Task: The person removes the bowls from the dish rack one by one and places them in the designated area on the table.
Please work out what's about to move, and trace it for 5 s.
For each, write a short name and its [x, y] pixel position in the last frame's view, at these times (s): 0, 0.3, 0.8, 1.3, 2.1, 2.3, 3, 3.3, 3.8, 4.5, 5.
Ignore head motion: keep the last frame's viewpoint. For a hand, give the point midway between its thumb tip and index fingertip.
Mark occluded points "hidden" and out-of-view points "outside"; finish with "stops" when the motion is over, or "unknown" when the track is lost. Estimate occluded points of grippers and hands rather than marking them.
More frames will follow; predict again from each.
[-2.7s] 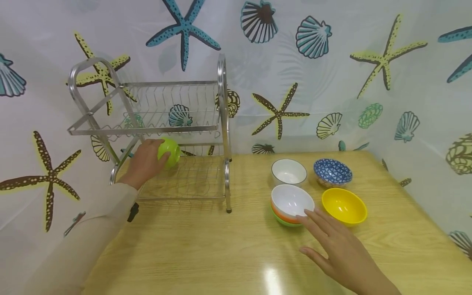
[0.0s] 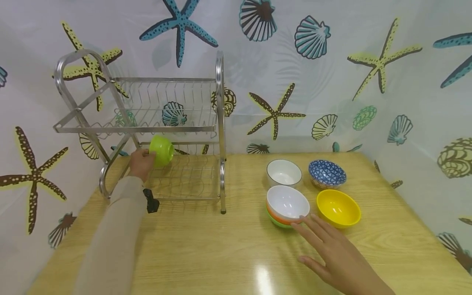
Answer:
lime green plastic bowl: [161, 151] [161, 150] [161, 150] [165, 148] [171, 147] [172, 148] [176, 151] [176, 154] [175, 159] [171, 166] [175, 174]
left hand: [158, 151] [157, 151] [157, 152] [160, 150] [165, 149] [167, 150] [170, 153] [169, 157] [168, 162] [163, 171] [167, 178]

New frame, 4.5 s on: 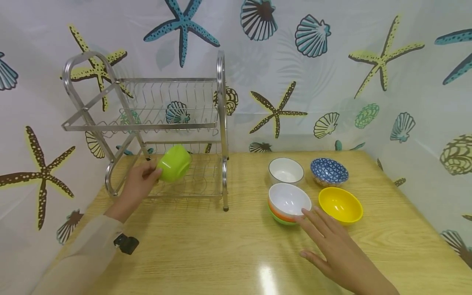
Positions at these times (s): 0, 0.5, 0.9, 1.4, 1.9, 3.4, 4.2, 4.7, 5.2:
lime green plastic bowl: [174, 164] [178, 172] [181, 179] [189, 195] [206, 205] [260, 242] [264, 240] [266, 236] [298, 216]
left hand: [166, 169] [170, 176] [171, 183] [178, 195] [192, 206] [244, 248] [247, 249] [248, 246] [236, 217]
right hand: [295, 230] [293, 230] [292, 231] [288, 233] [286, 234] [272, 249] [281, 256] [283, 254] [309, 237]

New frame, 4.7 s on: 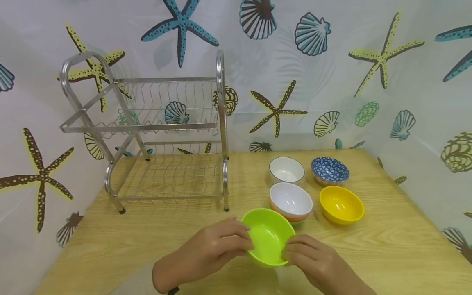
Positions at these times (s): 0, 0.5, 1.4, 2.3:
lime green plastic bowl: [267, 237] [300, 216] [347, 198] [343, 200]
left hand: [250, 246] [238, 217] [217, 221] [219, 224]
right hand: [285, 254] [311, 237] [344, 211] [343, 214]

